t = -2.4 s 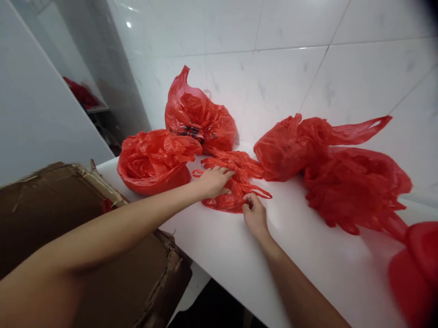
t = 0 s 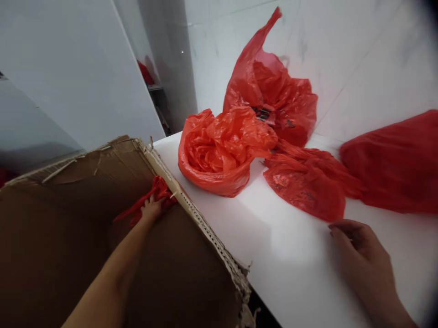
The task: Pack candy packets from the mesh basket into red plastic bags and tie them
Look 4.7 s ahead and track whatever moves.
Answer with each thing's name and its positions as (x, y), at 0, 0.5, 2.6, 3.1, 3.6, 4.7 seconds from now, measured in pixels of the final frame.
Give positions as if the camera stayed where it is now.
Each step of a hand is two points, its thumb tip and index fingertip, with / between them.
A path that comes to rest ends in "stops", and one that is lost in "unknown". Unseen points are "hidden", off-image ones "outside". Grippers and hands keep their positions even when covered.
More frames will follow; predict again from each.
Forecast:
small filled red plastic bag: (157, 196) (186, 236) hidden hidden hidden hidden
small filled red plastic bag: (305, 187) (305, 187) (154, 212) (159, 213) (167, 214) hidden
small filled red plastic bag: hidden hidden (309, 170) (309, 170) (309, 170) (111, 251)
left hand: (168, 207)/(166, 197) (216, 85)/(217, 57) (179, 224)/(177, 221) unknown
right hand: (333, 230)/(334, 226) (336, 230)/(330, 224) (325, 235)/(324, 230) (322, 234)/(321, 230) (329, 232)/(320, 227) (324, 236)/(318, 230)

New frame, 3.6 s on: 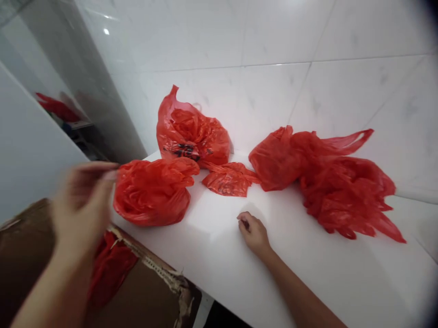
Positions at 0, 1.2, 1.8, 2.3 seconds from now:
small filled red plastic bag: (228, 180) (45, 323) (114, 273) (104, 280)

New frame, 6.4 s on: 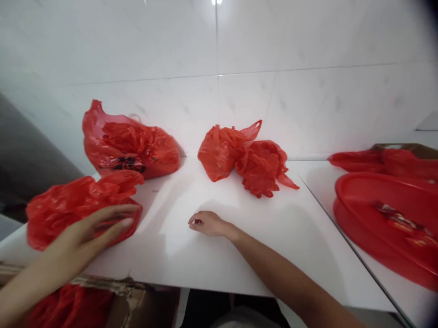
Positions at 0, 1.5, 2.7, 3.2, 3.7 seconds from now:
thin red plastic bag with handles: (261, 171) (280, 194) (274, 201) (262, 197) (247, 208)
left hand: (144, 221)/(152, 208) (255, 216)/(252, 199) (260, 211)/(262, 205) (235, 198)/(236, 204) (236, 212)/(232, 210)
right hand: (193, 225)/(192, 225) (291, 198)/(287, 197) (278, 202)/(274, 200) (307, 184)/(304, 185) (275, 230)/(264, 210)

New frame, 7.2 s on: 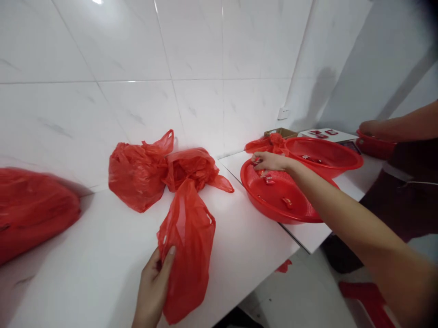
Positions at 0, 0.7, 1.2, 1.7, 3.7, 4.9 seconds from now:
thin red plastic bag with handles: (187, 251) (196, 235) (191, 241) (190, 227) (200, 229) (194, 231)
handful of red candy packets: (259, 167) (205, 213) (190, 212) (210, 212) (205, 222) (203, 229)
red and orange candy packet: (287, 202) (287, 202) (287, 202) (287, 202) hidden (191, 225)
red and white candy packet: (269, 179) (269, 179) (269, 179) (269, 179) (269, 179) (200, 248)
left hand: (178, 245)/(177, 246) (175, 222)/(175, 226) (173, 228)/(174, 230) (167, 227)/(167, 226) (174, 226)/(171, 224) (161, 231)/(164, 225)
right hand: (251, 164)/(258, 161) (202, 220)/(202, 213) (185, 219)/(189, 211) (212, 216)/(208, 212) unknown

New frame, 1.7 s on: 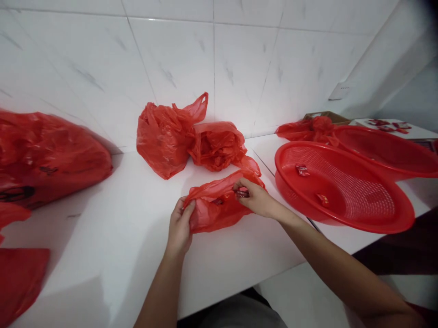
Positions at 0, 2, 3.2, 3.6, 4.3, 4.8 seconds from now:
thin red plastic bag with handles: (216, 205) (225, 208) (223, 210) (218, 210) (222, 212) (217, 201)
handful of red candy packets: (238, 193) (232, 202) (231, 210) (227, 206) (227, 208) hidden
red and orange candy packet: (322, 198) hidden (220, 203) hidden hidden hidden
red and white candy packet: (302, 170) (302, 170) (216, 223) (215, 221) hidden hidden
left hand: (194, 200)/(192, 199) (201, 201)/(196, 198) (189, 204)/(191, 197) (179, 200)/(183, 196) (172, 182)/(174, 183) (155, 110)/(159, 113)

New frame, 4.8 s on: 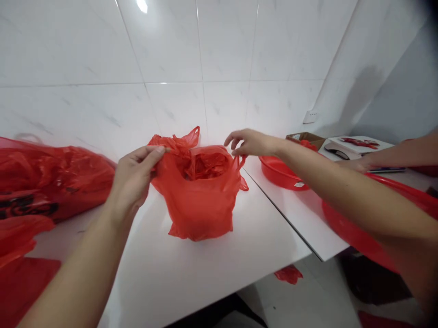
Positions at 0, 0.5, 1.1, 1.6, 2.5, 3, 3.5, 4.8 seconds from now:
thin red plastic bag with handles: (201, 202) (192, 178) (168, 211) (170, 200) (179, 209) (187, 209) (189, 210) (124, 199)
left hand: (162, 146)/(163, 147) (152, 132)/(157, 133) (169, 158)/(168, 174) (167, 191)/(173, 190) (154, 198)/(160, 204) (171, 200)/(171, 202) (172, 209)/(169, 205) (134, 193)/(131, 185)
right hand: (233, 150)/(226, 142) (202, 130)/(196, 121) (175, 164)/(166, 158) (170, 167)/(163, 166) (207, 185)/(204, 190) (197, 189)/(196, 192) (202, 192)/(203, 193) (214, 186)/(213, 182)

